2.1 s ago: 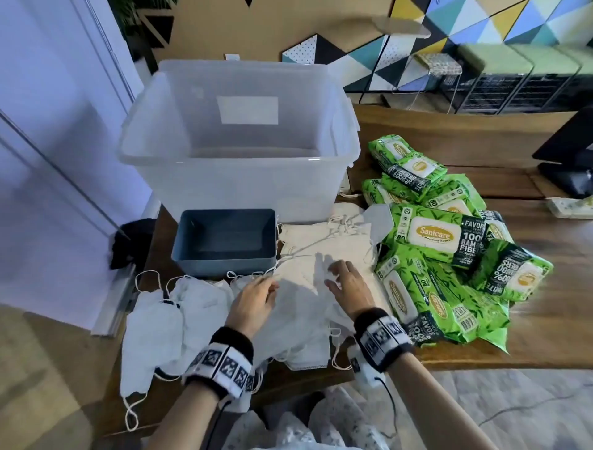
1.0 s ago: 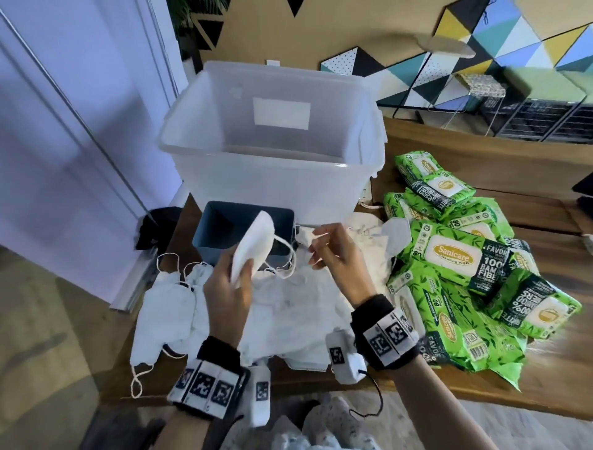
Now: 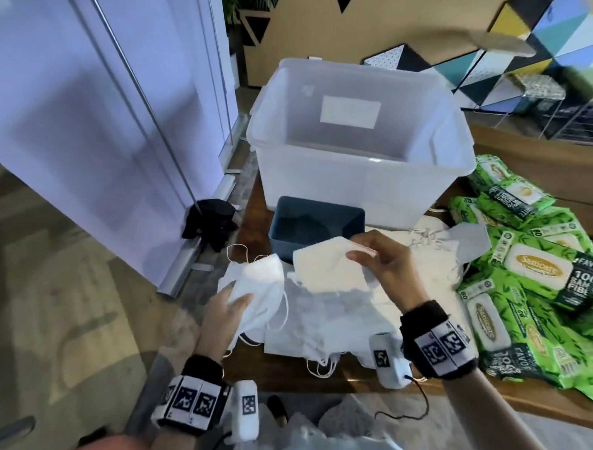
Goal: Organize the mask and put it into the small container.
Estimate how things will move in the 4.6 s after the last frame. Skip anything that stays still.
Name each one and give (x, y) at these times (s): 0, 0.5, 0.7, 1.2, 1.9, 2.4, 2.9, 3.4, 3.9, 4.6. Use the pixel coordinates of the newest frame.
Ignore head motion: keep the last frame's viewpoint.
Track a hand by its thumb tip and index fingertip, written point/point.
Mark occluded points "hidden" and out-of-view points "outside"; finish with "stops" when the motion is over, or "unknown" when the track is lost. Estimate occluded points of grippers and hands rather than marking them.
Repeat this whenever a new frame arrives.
stack of white folded masks: (258, 289) (282, 301) (285, 294) (298, 283) (212, 338) (181, 344) (246, 311) (227, 339) (162, 357) (200, 330)
white folded mask: (330, 266) (316, 295) (330, 233) (307, 279) hidden hidden hidden hidden hidden hidden
white folded mask: (250, 297) (250, 297) (250, 297) (250, 297) (250, 297) (252, 300) (282, 294) (233, 337) hidden hidden
white folded mask: hidden hidden hidden hidden hidden hidden hidden hidden (276, 303) (292, 299)
left hand: (252, 290)/(251, 288) (273, 286)/(283, 290) (267, 289)/(275, 279) (279, 291)/(297, 300) (190, 341)/(191, 334) (156, 348)/(163, 337) (224, 304)/(225, 301) (219, 336)/(207, 330) (150, 359)/(145, 348) (185, 326)/(183, 320)
right hand: (346, 255)/(350, 248) (317, 280)/(317, 271) (341, 249)/(340, 247) (293, 304)/(292, 307) (275, 293)/(277, 280) (253, 297)/(264, 277) (301, 298)/(308, 281) (252, 335)/(257, 315) (261, 294)/(252, 279) (289, 291)/(285, 282)

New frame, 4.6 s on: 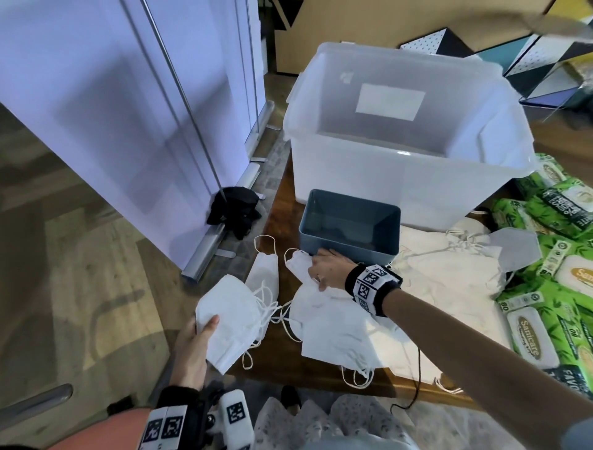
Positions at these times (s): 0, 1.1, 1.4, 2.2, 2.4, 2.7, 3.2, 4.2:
stack of white folded masks: (229, 319) (307, 298) (334, 314) (259, 302) (256, 303) (263, 297) (296, 289) (223, 315)
white folded mask: (320, 295) (375, 315) (358, 315) hidden hidden hidden hidden hidden
white folded mask: hidden hidden hidden (342, 296) (342, 296) (345, 293) (359, 316) hidden
left hand: (215, 315)/(212, 308) (296, 290)/(298, 278) (321, 296)/(332, 288) (251, 298)/(243, 290) (239, 296)/(244, 294) (244, 287)/(247, 281) (290, 280)/(282, 273) (207, 308)/(205, 297)
right hand: (317, 287)/(312, 277) (392, 304)/(390, 262) (359, 297)/(354, 282) (343, 313)/(344, 287) (335, 326)/(340, 290) (345, 275)/(347, 263) (343, 282)/(346, 270) (394, 287)/(392, 282)

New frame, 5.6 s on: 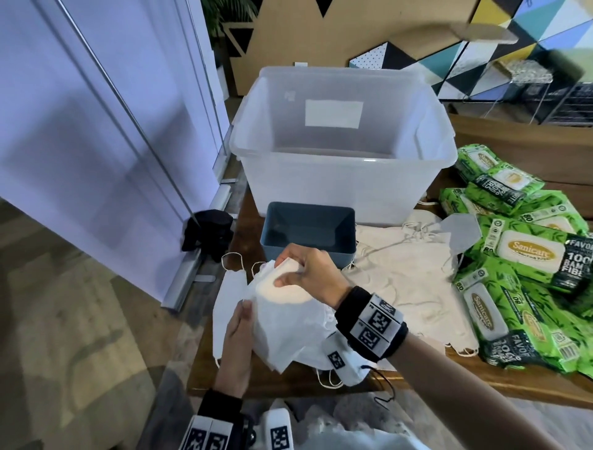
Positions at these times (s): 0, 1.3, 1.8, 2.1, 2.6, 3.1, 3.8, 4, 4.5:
stack of white folded masks: (280, 317) (219, 312) (267, 300) (291, 325) (283, 310) (291, 284) (296, 293) (300, 287) (299, 301)
white folded mask: hidden (309, 290) (324, 334) (305, 326) hidden hidden hidden hidden hidden
left hand: (250, 300)/(262, 293) (201, 309)/(200, 300) (259, 291)/(248, 280) (276, 293)/(281, 293) (285, 305)/(267, 291) (280, 278)/(267, 274) (292, 282)/(271, 277) (296, 279)/(281, 273) (302, 288)/(279, 275)
right hand: (276, 283)/(279, 267) (314, 269)/(319, 262) (315, 306)/(311, 293) (288, 302)/(284, 284) (309, 254)/(318, 239) (302, 300)/(298, 302) (320, 275)/(317, 268) (337, 260)/(338, 258) (319, 265)/(326, 258)

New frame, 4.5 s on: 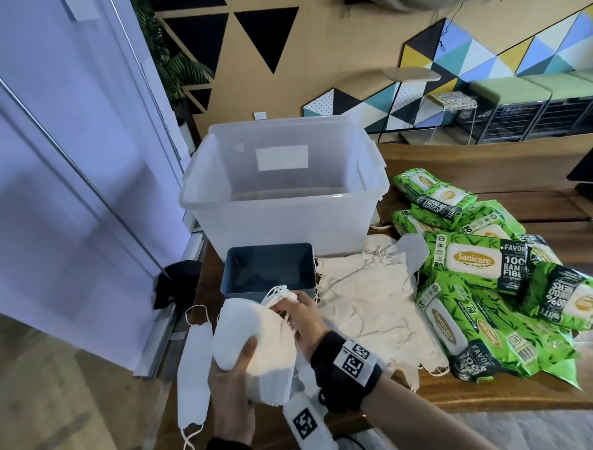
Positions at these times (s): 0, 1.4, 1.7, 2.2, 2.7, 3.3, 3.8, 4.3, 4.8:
stack of white folded masks: (256, 348) (259, 256) (254, 260) (251, 264) (259, 266) stops
small stack of white folded masks: hidden hidden hidden hidden (269, 325) (260, 337) (260, 336) (252, 334) (259, 340)
left hand: (255, 334)/(233, 324) (232, 266)/(230, 255) (231, 271)/(229, 261) (226, 272)/(225, 261) (212, 291)/(206, 284) (242, 348)/(236, 349) (231, 331)/(234, 317) (243, 337)/(247, 331) (248, 340)/(252, 334)
right hand: (273, 306)/(279, 298) (278, 269)/(285, 254) (280, 268)/(276, 257) (269, 270)/(279, 256) (305, 266)/(298, 263) (277, 327)/(271, 308) (278, 332)/(281, 320) (262, 330)/(266, 331) (320, 328)/(322, 323)

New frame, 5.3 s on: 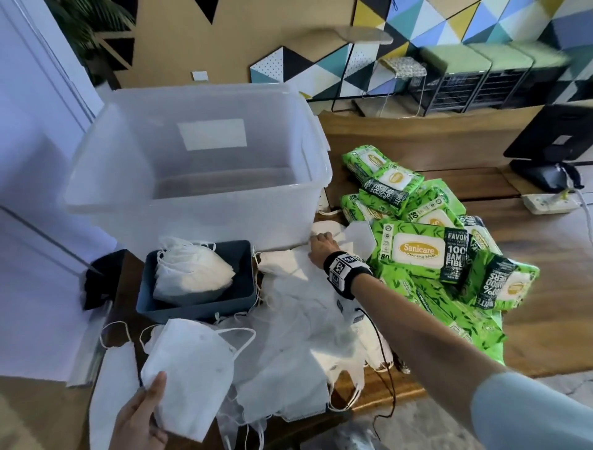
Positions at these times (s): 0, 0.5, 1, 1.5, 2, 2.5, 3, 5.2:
small stack of white folded masks: (189, 375) (243, 329) (247, 312) (240, 306) (211, 318) (187, 353) (189, 336) (228, 302)
white folded mask: (359, 238) (339, 249) (313, 262) (252, 298) hidden hidden hidden hidden
white folded mask: hidden hidden hidden hidden (289, 273) (290, 267) (305, 245) hidden
left hand: (164, 367)/(172, 372) (223, 326)/(232, 323) (230, 314)/(239, 305) (215, 312)/(232, 304) (198, 320)/(204, 310) (169, 360)/(189, 349) (171, 339)/(176, 335) (198, 315)/(218, 318)
right hand: (314, 252)/(315, 240) (336, 216)/(336, 214) (341, 262)/(352, 256) (265, 322)/(271, 321) (306, 272)/(299, 275) (301, 257)/(310, 250) (321, 237)/(317, 225) (197, 322)/(207, 316)

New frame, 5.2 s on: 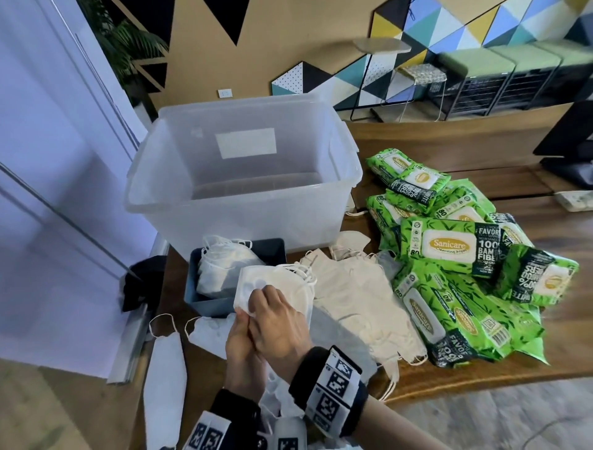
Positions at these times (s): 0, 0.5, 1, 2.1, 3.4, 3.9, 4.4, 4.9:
small stack of white folded masks: (273, 292) (254, 306) (227, 329) (298, 310) (266, 317) (244, 339) (238, 320) (251, 318)
white folded mask: hidden hidden (369, 283) (360, 266) hidden hidden hidden hidden
left hand: (244, 304)/(263, 307) (226, 308)/(238, 301) (205, 328)/(208, 316) (292, 292)/(291, 287) (257, 310)/(234, 288) (232, 338)/(227, 322) (222, 322)/(217, 309) (233, 314)/(233, 301)
right hand: (245, 310)/(253, 306) (261, 322)/(269, 312) (377, 285)/(379, 273) (376, 278)/(371, 273) (290, 319)/(280, 321) (292, 311)/(294, 309) (328, 284)/(352, 268) (352, 254)/(358, 244)

